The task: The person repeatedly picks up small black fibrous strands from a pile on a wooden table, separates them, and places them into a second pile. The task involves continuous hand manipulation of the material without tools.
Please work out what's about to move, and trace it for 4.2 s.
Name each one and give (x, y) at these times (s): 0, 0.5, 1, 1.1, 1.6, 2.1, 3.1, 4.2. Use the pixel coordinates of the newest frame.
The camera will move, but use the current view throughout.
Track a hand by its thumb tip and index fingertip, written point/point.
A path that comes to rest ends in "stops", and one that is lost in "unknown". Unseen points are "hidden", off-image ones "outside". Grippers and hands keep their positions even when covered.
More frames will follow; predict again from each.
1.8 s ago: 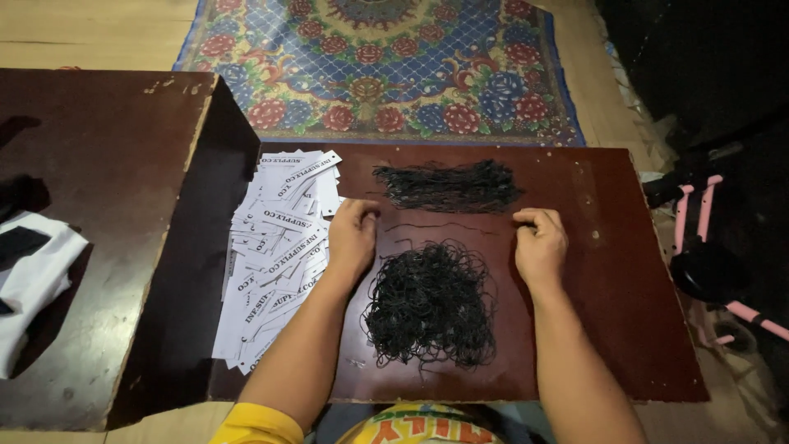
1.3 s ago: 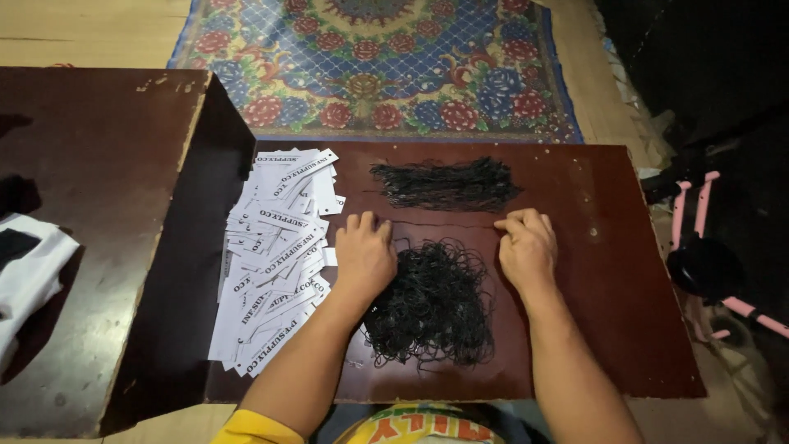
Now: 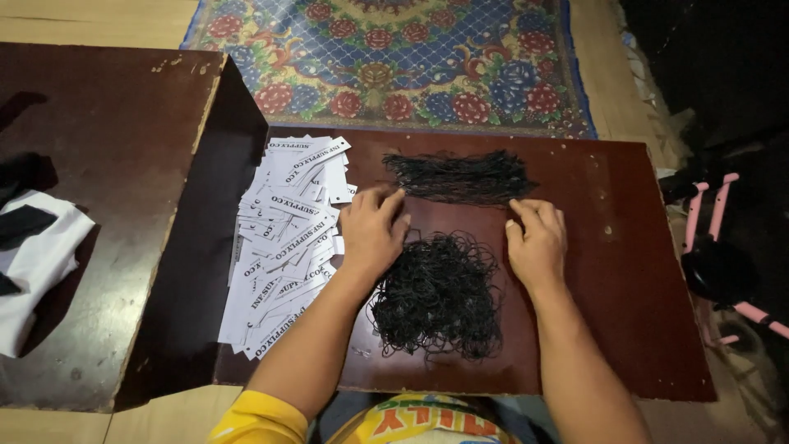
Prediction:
left hand: (406, 218)/(402, 194) (407, 232)/(407, 228) (409, 251)/(399, 242) (411, 266)/(404, 251) (411, 242)/(411, 234) (441, 266)/(445, 249) (433, 258)/(443, 229) (450, 268)/(453, 249)
right hand: (511, 223)/(512, 205) (483, 233)/(474, 223) (482, 236)/(476, 224) (481, 237)/(475, 223) (481, 236)/(474, 224) (442, 263)/(438, 257) (441, 261)/(440, 257) (460, 248)/(457, 245)

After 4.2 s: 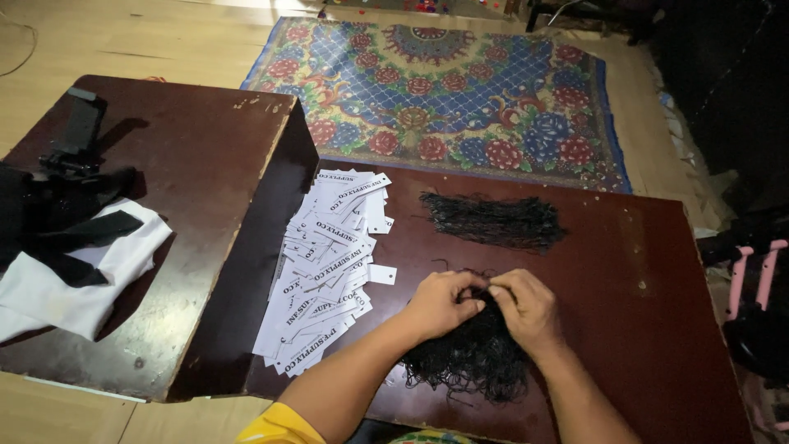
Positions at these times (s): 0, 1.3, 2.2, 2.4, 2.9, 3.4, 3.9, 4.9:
thin black string: (483, 286) (503, 263) (506, 265) (505, 261) (493, 255) (497, 253) (498, 260) (488, 253)
left hand: (481, 305)/(485, 286) (452, 278)/(450, 277) (449, 288)/(452, 284) (447, 276)/(449, 274) (430, 251)/(427, 252) (436, 249)/(434, 255) (435, 260)/(433, 261) (431, 247)/(430, 245)
right hand: (493, 285)/(490, 282) (565, 258)/(562, 261) (573, 257)/(570, 258) (576, 257)/(573, 258) (565, 256)/(564, 258) (572, 258)/(569, 259) (575, 258)/(572, 260) (550, 261)/(550, 260)

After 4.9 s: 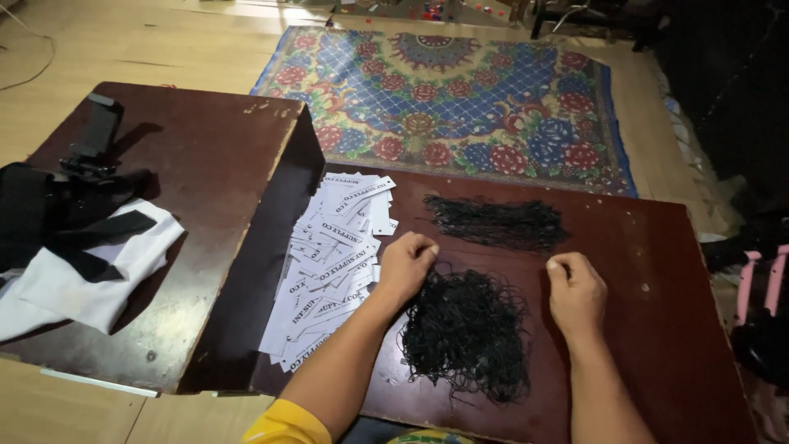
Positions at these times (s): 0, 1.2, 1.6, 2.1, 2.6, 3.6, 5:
left hand: (435, 250)/(434, 248) (422, 249)/(424, 246) (435, 265)/(437, 249) (435, 267)/(435, 248) (458, 266)/(442, 236) (450, 306)/(441, 292) (476, 295)/(472, 301)
right hand: (554, 264)/(554, 263) (563, 266)/(558, 257) (555, 276)/(544, 270) (552, 281)/(540, 273) (546, 275)/(550, 260) (519, 274)/(509, 266) (475, 301)/(482, 301)

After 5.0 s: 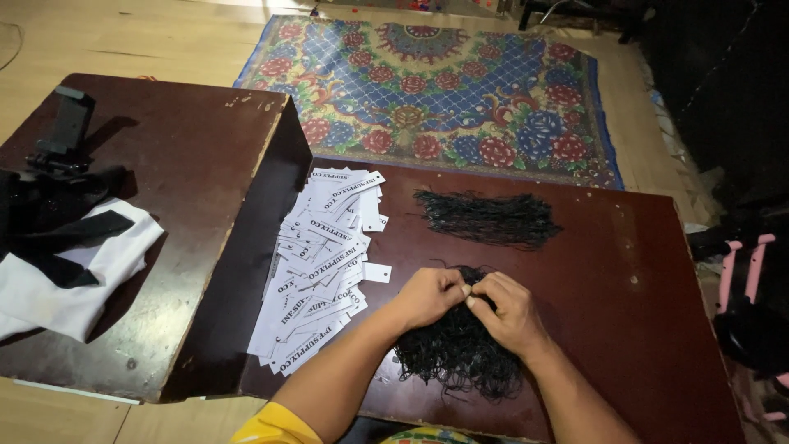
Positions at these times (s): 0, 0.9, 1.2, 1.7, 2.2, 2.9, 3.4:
thin black string: (467, 289) (468, 274) (483, 284) (490, 281) (483, 288) (492, 268) (487, 260)
left hand: (467, 290)/(463, 296) (453, 275)/(440, 272) (478, 307)/(480, 282) (467, 305)/(465, 304) (485, 311)/(488, 282) (458, 272)/(458, 271) (441, 265)/(442, 264)
right hand: (466, 296)/(473, 296) (488, 282)/(487, 281) (490, 282)/(491, 281) (522, 265)/(518, 266) (487, 285)/(490, 279) (531, 264)/(537, 260) (532, 262)/(533, 252)

